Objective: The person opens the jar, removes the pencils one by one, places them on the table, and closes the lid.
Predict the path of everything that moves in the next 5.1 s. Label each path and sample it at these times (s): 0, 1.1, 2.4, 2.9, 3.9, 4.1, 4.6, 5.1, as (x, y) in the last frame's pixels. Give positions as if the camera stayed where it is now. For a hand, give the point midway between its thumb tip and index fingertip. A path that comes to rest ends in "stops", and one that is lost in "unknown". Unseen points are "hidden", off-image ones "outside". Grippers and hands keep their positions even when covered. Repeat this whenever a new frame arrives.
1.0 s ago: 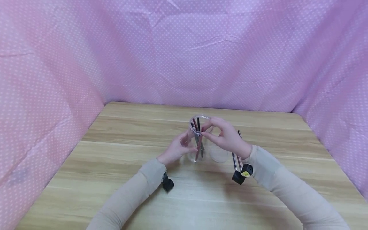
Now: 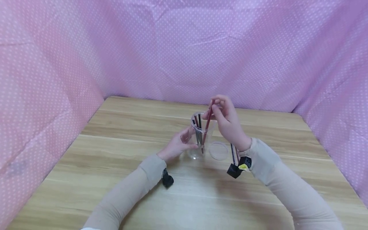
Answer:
red striped pencil: (208, 125) (218, 107) (241, 133) (251, 147) (250, 150) stops
right hand: (212, 102) (226, 85) (236, 111) (245, 127) (244, 133) (244, 135) (243, 135) (244, 129)

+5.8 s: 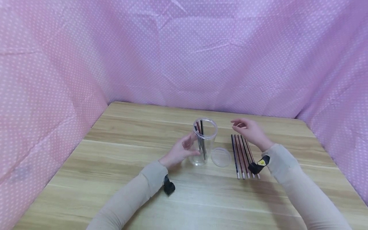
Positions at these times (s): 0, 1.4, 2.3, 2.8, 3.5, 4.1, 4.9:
black striped pencil: (203, 139) (203, 139) (203, 139) (204, 141) (205, 143) (205, 145) (206, 147)
right hand: (233, 125) (203, 123) (202, 125) (201, 125) (203, 133) (204, 134) (202, 138)

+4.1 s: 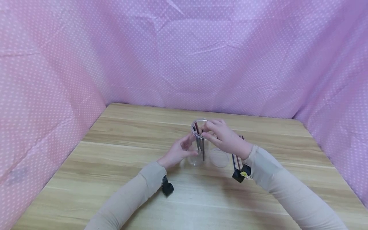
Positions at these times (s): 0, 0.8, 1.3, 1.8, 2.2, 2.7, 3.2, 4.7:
black striped pencil: (203, 145) (204, 147) (207, 142) (208, 129) (213, 117) (225, 106) (240, 130) (265, 162)
right hand: (201, 135) (200, 138) (205, 131) (210, 107) (216, 91) (237, 79) (240, 103) (254, 138)

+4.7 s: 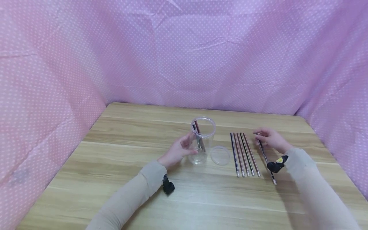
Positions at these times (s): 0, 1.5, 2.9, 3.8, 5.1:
black striped pencil: (266, 160) (258, 154) (254, 155) stops
right hand: (255, 136) (246, 134) (240, 127) (216, 123) (196, 126)

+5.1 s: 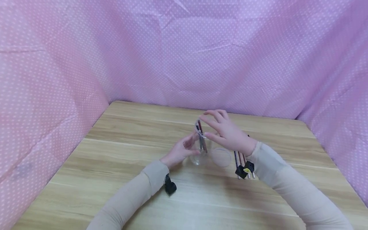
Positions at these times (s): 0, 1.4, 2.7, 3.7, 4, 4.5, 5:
red striped pencil: (202, 137) (202, 137) (206, 141) (203, 146) (203, 141) (209, 130) (216, 117)
right hand: (200, 125) (197, 128) (203, 136) (204, 135) (204, 132) (211, 111) (224, 92)

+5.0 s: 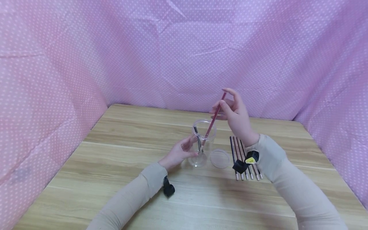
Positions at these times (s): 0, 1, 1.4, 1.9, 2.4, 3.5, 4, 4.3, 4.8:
red striped pencil: (214, 119) (223, 114) (229, 127) (237, 150) (255, 150) (261, 155) (259, 157) stops
right hand: (220, 94) (233, 93) (232, 102) (232, 126) (250, 128) (253, 137) (251, 139) stops

